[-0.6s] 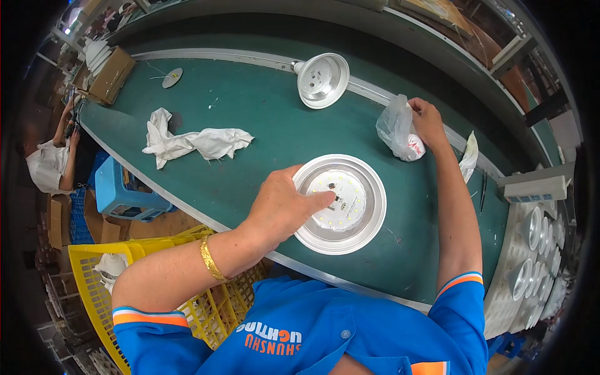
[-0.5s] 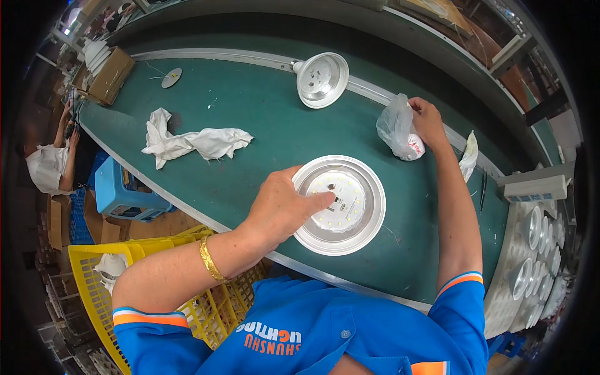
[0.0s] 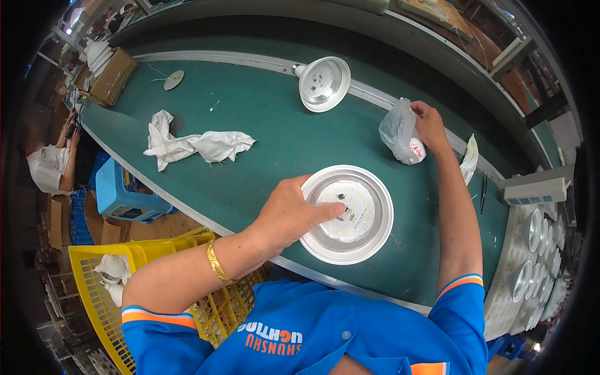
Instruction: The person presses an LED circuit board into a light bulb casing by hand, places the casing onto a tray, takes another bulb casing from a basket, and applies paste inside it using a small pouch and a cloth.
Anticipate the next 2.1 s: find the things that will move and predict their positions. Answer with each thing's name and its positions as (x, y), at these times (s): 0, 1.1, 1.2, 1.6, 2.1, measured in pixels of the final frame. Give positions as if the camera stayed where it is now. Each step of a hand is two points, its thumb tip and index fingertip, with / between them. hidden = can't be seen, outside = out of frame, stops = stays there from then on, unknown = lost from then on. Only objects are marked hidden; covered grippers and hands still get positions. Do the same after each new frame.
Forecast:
white bulb casing with LED board: (345, 214) (429, 240) (443, 255) (466, 292) (476, 311)
left hand: (348, 209)/(339, 190) (430, 209)/(419, 212) (441, 217)/(434, 228) (469, 262)/(463, 268) (478, 292)/(476, 290)
right hand: (408, 113)/(409, 108) (401, 284)/(473, 238) (410, 290)/(486, 248) (426, 318)/(499, 290) (444, 328)/(499, 313)

